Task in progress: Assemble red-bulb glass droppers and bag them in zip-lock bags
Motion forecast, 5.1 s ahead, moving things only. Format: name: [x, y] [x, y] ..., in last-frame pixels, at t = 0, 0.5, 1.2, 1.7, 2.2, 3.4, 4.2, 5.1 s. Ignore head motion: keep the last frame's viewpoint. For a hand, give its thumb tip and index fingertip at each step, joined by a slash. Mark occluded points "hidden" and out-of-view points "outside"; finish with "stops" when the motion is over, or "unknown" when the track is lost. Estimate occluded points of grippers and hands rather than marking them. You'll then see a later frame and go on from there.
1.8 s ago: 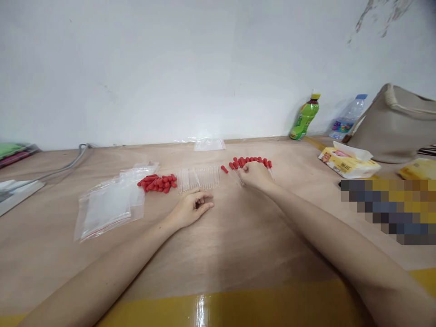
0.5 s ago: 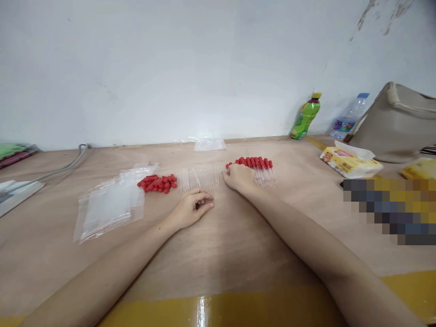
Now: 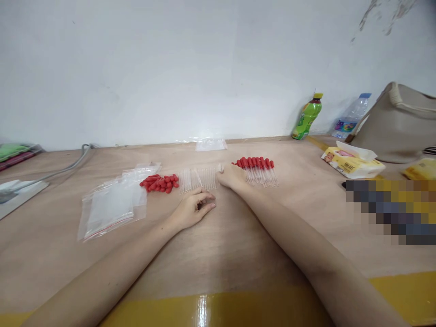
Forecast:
red rubber bulb: hidden [161, 179] [199, 183] [210, 191] [210, 193] [210, 201] [210, 204] hidden
clear glass dropper tube: [221, 171] [234, 186] [232, 186] [227, 190] [223, 194] [225, 200] [224, 204] hidden
left hand: [213, 203]/[216, 201] [171, 177]/[164, 177] [196, 183]/[191, 184] [210, 190]/[206, 189] [214, 196]/[214, 194] [216, 204]/[217, 200] [215, 208]/[218, 204] [214, 204]/[216, 201]
right hand: [221, 172]/[223, 175] [238, 191]/[238, 191] [238, 189]/[233, 189] [234, 194]/[227, 191] [230, 199]/[224, 197] [233, 200]/[231, 202] [225, 203]/[233, 213] [237, 171]/[241, 174]

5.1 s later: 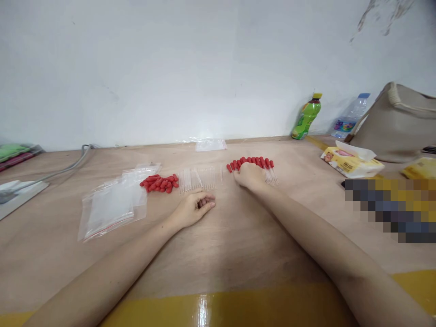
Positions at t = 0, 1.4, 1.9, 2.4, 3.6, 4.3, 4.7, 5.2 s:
red rubber bulb: hidden hidden hidden [178, 167] [208, 203] [205, 201] [206, 203] [207, 205]
clear glass dropper tube: hidden [232, 183] [233, 184] [234, 185] [221, 203] [220, 200] [221, 201] [221, 205]
left hand: [214, 204]/[216, 200] [177, 174]/[178, 167] [184, 173]/[177, 178] [179, 161]/[177, 166] [210, 204]/[214, 204] [211, 203]/[213, 202] [213, 206]/[214, 203] [213, 208]/[216, 205]
right hand: [237, 171]/[241, 173] [241, 187]/[233, 181] [241, 188]/[234, 186] [241, 189]/[236, 188] [228, 202]/[224, 206] [228, 201]/[226, 204] [227, 202]/[224, 206] [224, 203]/[226, 210]

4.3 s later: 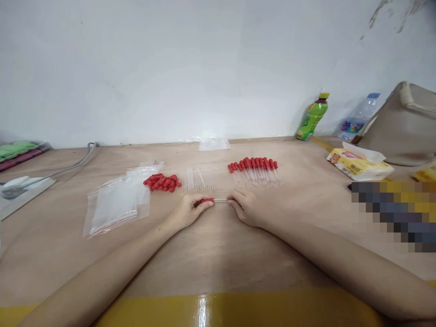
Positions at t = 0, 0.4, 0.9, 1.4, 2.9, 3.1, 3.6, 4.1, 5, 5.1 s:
red rubber bulb: [207, 201] [208, 203] [209, 205] [231, 173] hidden hidden hidden hidden hidden hidden
clear glass dropper tube: [222, 200] [223, 202] [223, 205] [240, 184] hidden hidden hidden hidden hidden hidden
red rubber bulb: hidden hidden hidden hidden hidden hidden [144, 183] [212, 200] [212, 201] [213, 203]
clear glass dropper tube: hidden hidden hidden hidden [230, 178] [236, 186] [235, 186] [230, 192] [225, 201] [225, 202]
left hand: [213, 203]/[215, 202] [215, 206]/[217, 203] [215, 208]/[218, 205] [210, 202]/[211, 189] [167, 172]/[166, 173] [155, 175]/[149, 178] [149, 177]/[144, 176] [215, 197]/[214, 198] [217, 205]/[218, 203] [217, 206]/[219, 206]
right hand: [230, 202]/[228, 204] [229, 202]/[226, 206] [226, 204]/[228, 211] [239, 184]/[241, 194] [234, 178]/[236, 178] [243, 188]/[241, 188] [242, 188]/[237, 186] [236, 195]/[233, 196] [231, 200]/[228, 203] [232, 201]/[228, 204]

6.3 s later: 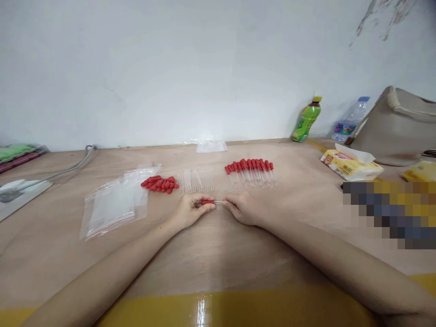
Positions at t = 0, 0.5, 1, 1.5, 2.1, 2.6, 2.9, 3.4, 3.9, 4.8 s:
red rubber bulb: [208, 203] [239, 160] hidden hidden hidden hidden hidden hidden hidden hidden
clear glass dropper tube: [221, 203] [244, 171] hidden hidden hidden hidden hidden hidden hidden hidden
red rubber bulb: hidden hidden hidden hidden [160, 185] [200, 188] [213, 205] [211, 198] [212, 203] [209, 204]
clear glass dropper tube: hidden hidden hidden hidden [233, 189] [232, 188] [229, 191] [225, 197] [224, 202] [224, 203]
left hand: [215, 206]/[214, 201] [214, 208]/[214, 199] [215, 208]/[214, 200] [212, 205]/[213, 200] [169, 187]/[167, 185] [195, 192]/[196, 188] [215, 209]/[216, 197] [214, 200]/[213, 200] [216, 205]/[218, 205] [216, 209]/[217, 206]
right hand: [224, 203]/[225, 209] [242, 169]/[245, 179] [226, 174]/[231, 181] [218, 177]/[220, 176] [239, 191]/[239, 194] [239, 191]/[237, 192] [238, 194]/[231, 192] [233, 200]/[230, 201] [230, 201]/[227, 205] [230, 203]/[227, 207]

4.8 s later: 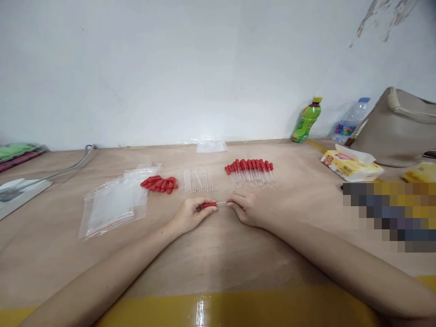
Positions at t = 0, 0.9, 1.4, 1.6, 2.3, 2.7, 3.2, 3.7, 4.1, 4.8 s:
red rubber bulb: [209, 204] [209, 206] [245, 161] [241, 161] hidden hidden hidden hidden hidden hidden
clear glass dropper tube: [224, 203] [223, 205] [250, 172] hidden hidden hidden hidden hidden hidden hidden
red rubber bulb: hidden hidden hidden hidden hidden hidden hidden [182, 176] [205, 197] [207, 203]
clear glass dropper tube: hidden hidden hidden hidden hidden [221, 180] [234, 186] [231, 186] [223, 193] [220, 202]
left hand: [216, 209]/[217, 206] [215, 209]/[217, 206] [212, 206]/[212, 197] [213, 206]/[213, 199] [212, 206]/[213, 200] [196, 188]/[194, 192] [176, 176]/[176, 179] [182, 173]/[182, 170] [210, 202]/[202, 201] [212, 205]/[212, 204]
right hand: [230, 203]/[226, 207] [225, 205]/[228, 214] [248, 166]/[248, 176] [244, 166]/[247, 174] [215, 178]/[218, 178] [226, 184]/[227, 183] [240, 189]/[241, 190] [239, 190]/[235, 188] [232, 196]/[230, 196] [227, 202]/[225, 206]

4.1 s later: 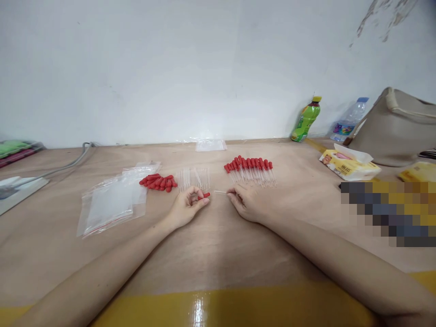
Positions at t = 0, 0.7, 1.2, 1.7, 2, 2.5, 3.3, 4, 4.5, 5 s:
red rubber bulb: [204, 195] [207, 201] [206, 202] [207, 204] [212, 199] [236, 161] hidden hidden hidden hidden
clear glass dropper tube: [223, 192] [220, 200] [221, 201] [221, 204] [226, 200] hidden hidden hidden hidden hidden
red rubber bulb: hidden hidden hidden hidden hidden hidden hidden [154, 177] [167, 165] [176, 159]
left hand: [210, 200]/[201, 199] [212, 203]/[211, 202] [212, 206]/[213, 203] [214, 208]/[214, 205] [212, 206]/[211, 195] [209, 205]/[205, 208] [205, 204]/[200, 207] [153, 175]/[151, 173] [158, 168]/[156, 168] [174, 161]/[176, 162]
right hand: [232, 195]/[229, 195] [226, 200]/[224, 205] [229, 201]/[228, 202] [223, 203]/[223, 207] [229, 197]/[230, 201] [235, 169]/[237, 173] [215, 176]/[217, 175] [232, 196]/[231, 194] [233, 195]/[232, 198] [233, 195]/[233, 199]

